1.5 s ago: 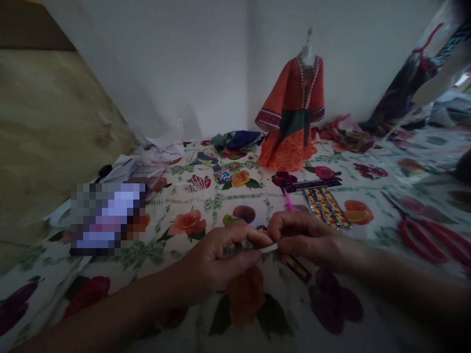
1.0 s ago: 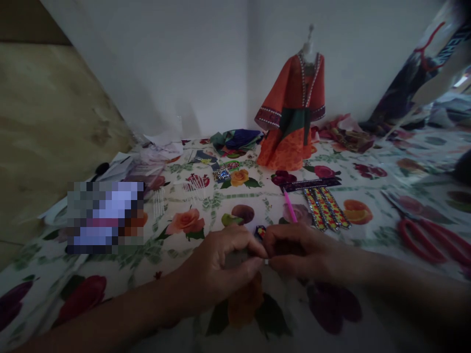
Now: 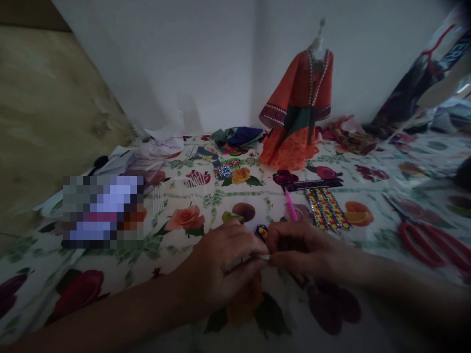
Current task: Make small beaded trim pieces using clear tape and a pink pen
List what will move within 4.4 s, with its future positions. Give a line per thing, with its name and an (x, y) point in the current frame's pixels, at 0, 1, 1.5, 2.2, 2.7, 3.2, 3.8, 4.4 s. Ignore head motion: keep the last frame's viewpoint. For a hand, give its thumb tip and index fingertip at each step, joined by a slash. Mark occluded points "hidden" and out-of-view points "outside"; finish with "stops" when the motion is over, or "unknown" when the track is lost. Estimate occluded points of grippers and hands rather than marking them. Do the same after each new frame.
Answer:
small roll of clear tape: (264, 258) (270, 256) (269, 253) (261, 230) (265, 230) (277, 246) (275, 256) (263, 247)
left hand: (265, 260)/(267, 267) (258, 258)/(264, 259) (262, 256)/(266, 258) (257, 235)/(252, 232) (250, 243)/(261, 244) (255, 245)/(263, 238) (254, 244)/(252, 250) (253, 242)/(251, 250)
right hand: (267, 264)/(277, 263) (277, 255)/(267, 257) (276, 257)/(266, 251) (274, 240)/(274, 237) (271, 235)/(269, 232) (269, 234)/(266, 234) (268, 243)/(262, 243) (263, 272)/(255, 253)

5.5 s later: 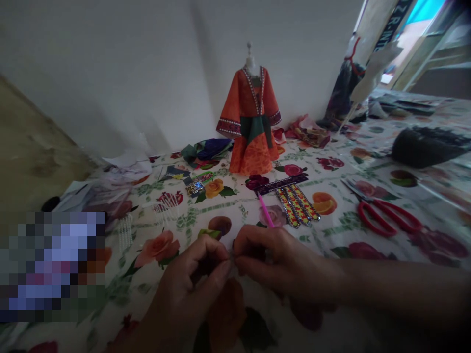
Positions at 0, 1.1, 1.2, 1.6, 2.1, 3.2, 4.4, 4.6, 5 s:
small roll of clear tape: hidden (262, 213) (263, 214) (266, 211) (271, 211) hidden hidden (251, 256) (254, 249)
dark trim strip with colorful beads: (263, 269) (263, 269) (263, 270) (271, 277) (232, 238) (241, 244) stops
left hand: (229, 260)/(226, 270) (238, 249)/(237, 240) (241, 250)/(240, 243) (241, 269)/(249, 261) (236, 243)/(227, 236) (243, 245)/(240, 240) (242, 250)/(238, 244) stops
right hand: (239, 266)/(240, 267) (256, 207)/(259, 212) (256, 207)/(259, 212) (260, 204)/(261, 208) (262, 204)/(266, 210) (247, 249)/(249, 256) (247, 252)/(247, 258) (244, 246)/(246, 257) (253, 252)/(248, 251)

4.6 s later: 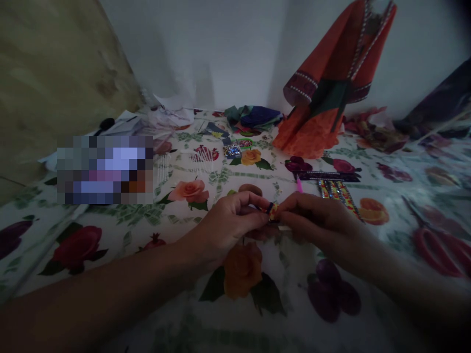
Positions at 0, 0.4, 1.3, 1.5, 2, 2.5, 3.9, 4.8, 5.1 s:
small roll of clear tape: (286, 227) (291, 221) (297, 216) (297, 217) (298, 219) (289, 225) hidden hidden hidden
dark trim strip with colorful beads: (272, 212) (273, 211) (275, 215) (271, 215) (275, 223) (270, 230) (274, 216) (276, 220) (275, 223)
left hand: (277, 217)/(271, 211) (275, 215)/(269, 210) (270, 215)/(274, 215) (270, 216)/(277, 212) (271, 216)/(278, 223) (277, 227)/(274, 231) (273, 214)/(274, 216) (274, 217)/(276, 219) (271, 220)/(278, 218)
right hand: (281, 215)/(278, 226) (287, 224)/(285, 220) (294, 221)/(297, 223) (294, 221)/(298, 222) (294, 222)/(300, 225) (288, 230)/(291, 231) (291, 216)/(293, 228) (284, 222)/(290, 232) (282, 223)/(290, 232)

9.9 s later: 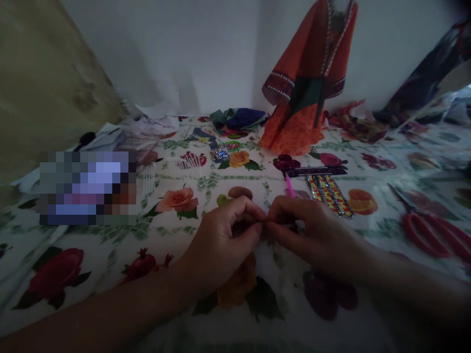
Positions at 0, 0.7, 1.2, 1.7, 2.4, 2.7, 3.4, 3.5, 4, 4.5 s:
dark trim strip with colorful beads: hidden hidden hidden (262, 210) (264, 213) (264, 211) (261, 219) (263, 220) (260, 210) (260, 211)
left hand: (264, 226)/(266, 223) (267, 224)/(267, 223) (263, 222)/(261, 220) (256, 218)/(258, 217) (258, 219)/(261, 219) (256, 217)/(260, 218) (260, 225)/(267, 215) (256, 219)/(266, 214) (261, 210)/(265, 230) (266, 213)/(269, 234)
right hand: (271, 226)/(276, 233) (273, 226)/(274, 233) (273, 220)/(271, 232) (279, 220)/(280, 229) (278, 223)/(286, 230) (277, 222)/(284, 229) (274, 220)/(283, 225) (275, 222)/(282, 227) (274, 232)/(282, 237) (277, 226)/(281, 235)

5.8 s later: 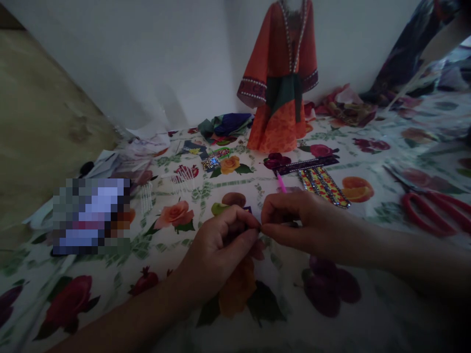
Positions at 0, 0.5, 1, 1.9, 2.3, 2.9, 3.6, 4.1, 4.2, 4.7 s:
small roll of clear tape: hidden hidden hidden hidden hidden hidden (259, 231) (250, 226) (247, 240) (244, 243)
dark trim strip with colorful beads: (252, 217) (253, 218) (253, 217) (252, 215) (252, 216) (251, 214) (249, 223) (234, 210) (235, 211) hidden
left hand: (260, 229)/(258, 230) (259, 229)/(257, 228) (258, 228)/(255, 227) (262, 234)/(256, 230) (261, 231)/(256, 230) (253, 219)/(254, 224) (252, 224)/(247, 221) (239, 210)/(236, 208) (240, 211)/(237, 209) (247, 217)/(244, 215)
right hand: (265, 229)/(272, 237) (265, 229)/(272, 236) (266, 230)/(270, 238) (268, 232)/(273, 238) (268, 232)/(270, 240) (266, 225)/(267, 234) (264, 237)/(260, 238) (273, 275)/(236, 263) (272, 264)/(234, 249) (255, 254)/(239, 238)

